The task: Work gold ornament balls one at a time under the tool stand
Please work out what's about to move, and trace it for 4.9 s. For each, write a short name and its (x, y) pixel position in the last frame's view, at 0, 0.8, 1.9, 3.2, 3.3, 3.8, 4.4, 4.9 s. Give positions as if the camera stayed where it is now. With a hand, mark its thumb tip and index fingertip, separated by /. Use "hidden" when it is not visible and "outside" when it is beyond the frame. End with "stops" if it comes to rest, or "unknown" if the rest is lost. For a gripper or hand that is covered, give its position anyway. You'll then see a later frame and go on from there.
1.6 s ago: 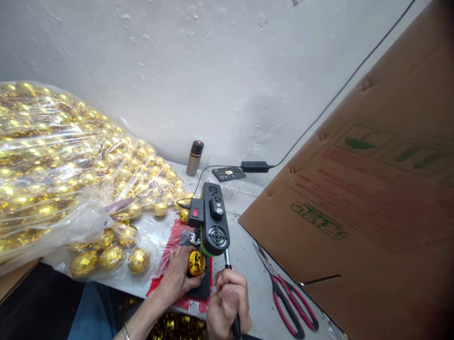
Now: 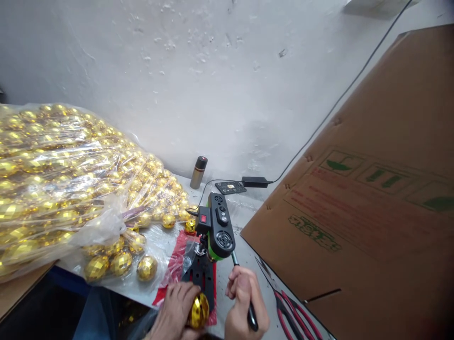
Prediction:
gold faceted ornament ball: (168, 221) (181, 234) (199, 270) (201, 272) stops
drill stand lever with black grip: (244, 290) (243, 291) (245, 291) (236, 295) (237, 295) (237, 296) (236, 295) (231, 298)
left hand: (195, 319)/(199, 288) (184, 238)/(181, 229) (199, 280)/(202, 266) (199, 285)/(201, 266) stops
right hand: (240, 276)/(227, 285) (240, 275)/(226, 290) (241, 273)/(228, 285) (234, 293)/(220, 302) (234, 293)/(220, 303) (235, 294)/(220, 303) (239, 293)/(220, 301) (233, 295)/(216, 304)

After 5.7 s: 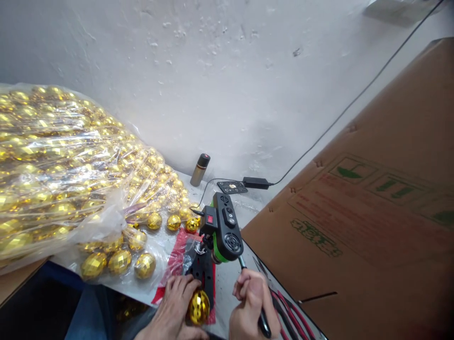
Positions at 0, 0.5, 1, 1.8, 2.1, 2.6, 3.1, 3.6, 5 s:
gold faceted ornament ball: (174, 223) (175, 220) (187, 259) (201, 270) stops
drill stand lever with black grip: (253, 297) (247, 295) (250, 295) (248, 296) (247, 297) (241, 297) (241, 298) (240, 298) (253, 292)
left hand: (197, 322)/(199, 279) (180, 225)/(179, 213) (191, 255)/(186, 247) (201, 274)/(197, 257) (199, 279)/(198, 259) (199, 281)/(199, 261) (199, 280)/(199, 262) (199, 281)/(199, 263) (199, 284)/(200, 262)
right hand: (254, 278)/(236, 292) (247, 283)/(230, 294) (249, 281)/(232, 290) (248, 284)/(231, 292) (246, 286)/(230, 294) (240, 295)/(224, 304) (237, 297)/(223, 305) (239, 297)/(224, 307) (248, 280)/(232, 288)

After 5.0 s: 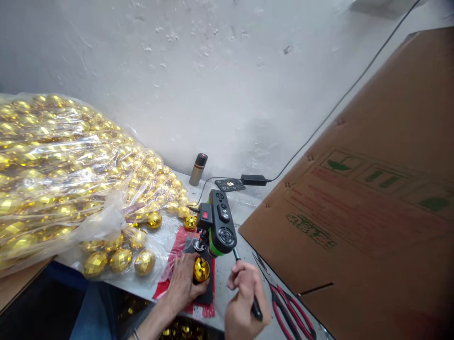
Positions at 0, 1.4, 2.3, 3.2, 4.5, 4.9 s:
gold faceted ornament ball: (154, 220) (193, 261) (201, 268) (201, 268) (201, 268) (192, 293)
drill stand lever with black grip: (247, 284) (245, 283) (235, 290) (235, 290) (241, 287) (240, 286)
left hand: (200, 282)/(200, 260) (195, 261)/(191, 247) (199, 278)/(199, 257) (200, 279)/(199, 258) (200, 279)/(199, 257) (172, 257)/(173, 240)
right hand: (242, 273)/(228, 281) (241, 268)/(228, 278) (231, 285)/(219, 294) (232, 289)/(219, 296) (236, 278)/(224, 288) (239, 275)/(226, 291)

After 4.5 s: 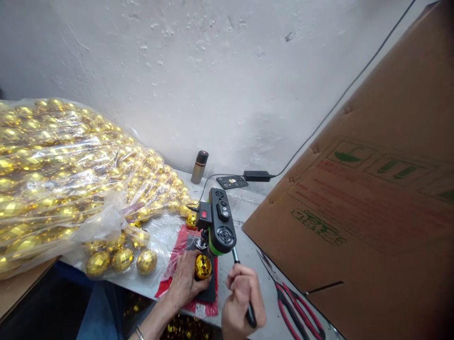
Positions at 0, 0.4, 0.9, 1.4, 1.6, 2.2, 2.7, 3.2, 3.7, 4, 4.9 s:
gold faceted ornament ball: (203, 267) (192, 293) hidden hidden hidden hidden hidden hidden hidden hidden hidden
gold faceted ornament ball: (140, 239) (140, 239) (141, 243) (169, 242) (185, 252) (190, 259) (200, 264) (204, 266) stops
left hand: (203, 277)/(202, 256) (174, 256)/(175, 239) (139, 246)/(147, 236) (177, 242)/(170, 232) (189, 249)/(185, 247) (187, 247)/(187, 247) (202, 270)/(197, 252) (204, 273)/(202, 256) (202, 277)/(202, 259) stops
right hand: (238, 277)/(225, 287) (240, 275)/(227, 290) (237, 275)/(225, 286) (238, 275)/(225, 283) (241, 273)/(226, 284) (243, 268)/(229, 286) (243, 271)/(227, 282) (241, 271)/(226, 282) (235, 287)/(220, 294) (238, 287)/(222, 298) (235, 290)/(221, 300)

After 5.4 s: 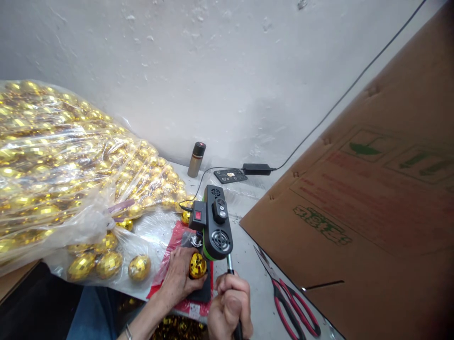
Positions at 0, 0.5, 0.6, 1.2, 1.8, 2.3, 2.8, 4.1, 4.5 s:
gold faceted ornament ball: (197, 265) (196, 266) (197, 267) (191, 310) (191, 310) (191, 310) (191, 310) hidden hidden
gold faceted ornament ball: (140, 268) (140, 268) (140, 268) (140, 268) (146, 265) (165, 252) (182, 262) (196, 264) (197, 265)
drill stand lever with black grip: (233, 294) (224, 291) (222, 290) (238, 291) stops
left hand: (199, 275)/(199, 256) (203, 276)/(199, 257) (203, 275)/(199, 256) (171, 258)/(172, 240) (147, 270)/(152, 254) (165, 246)/(167, 237) (191, 266)/(187, 251) (198, 273)/(198, 251) (197, 275)/(199, 253)
right hand: (232, 295)/(216, 304) (225, 295)/(209, 302) (219, 295)/(207, 300) (236, 281)/(222, 290) (234, 281)/(221, 284) (232, 283)/(218, 289) (232, 286)/(218, 300) (234, 287)/(219, 300) (230, 290)/(217, 299)

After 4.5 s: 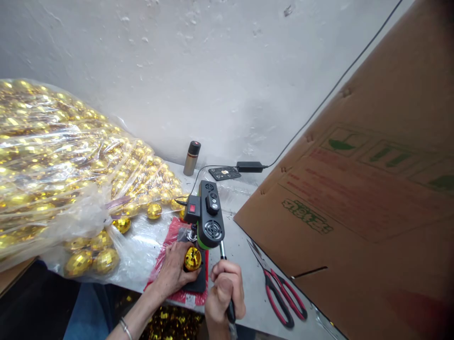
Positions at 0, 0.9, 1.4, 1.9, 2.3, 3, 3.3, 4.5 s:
gold faceted ornament ball: (154, 211) (154, 211) (154, 211) (154, 211) (154, 211) (152, 210) (157, 213) (189, 262)
left hand: (192, 269)/(194, 248) (193, 271)/(195, 250) (193, 269)/(195, 249) (195, 270)/(195, 251) (194, 270)/(195, 249) (159, 215)/(150, 206) (164, 218)/(163, 207) (190, 269)/(189, 248)
right hand: (223, 277)/(210, 286) (224, 277)/(211, 288) (224, 277)/(210, 286) (219, 282)/(206, 292) (220, 279)/(208, 289) (229, 265)/(213, 273) (228, 267)/(214, 276) (230, 263)/(215, 273)

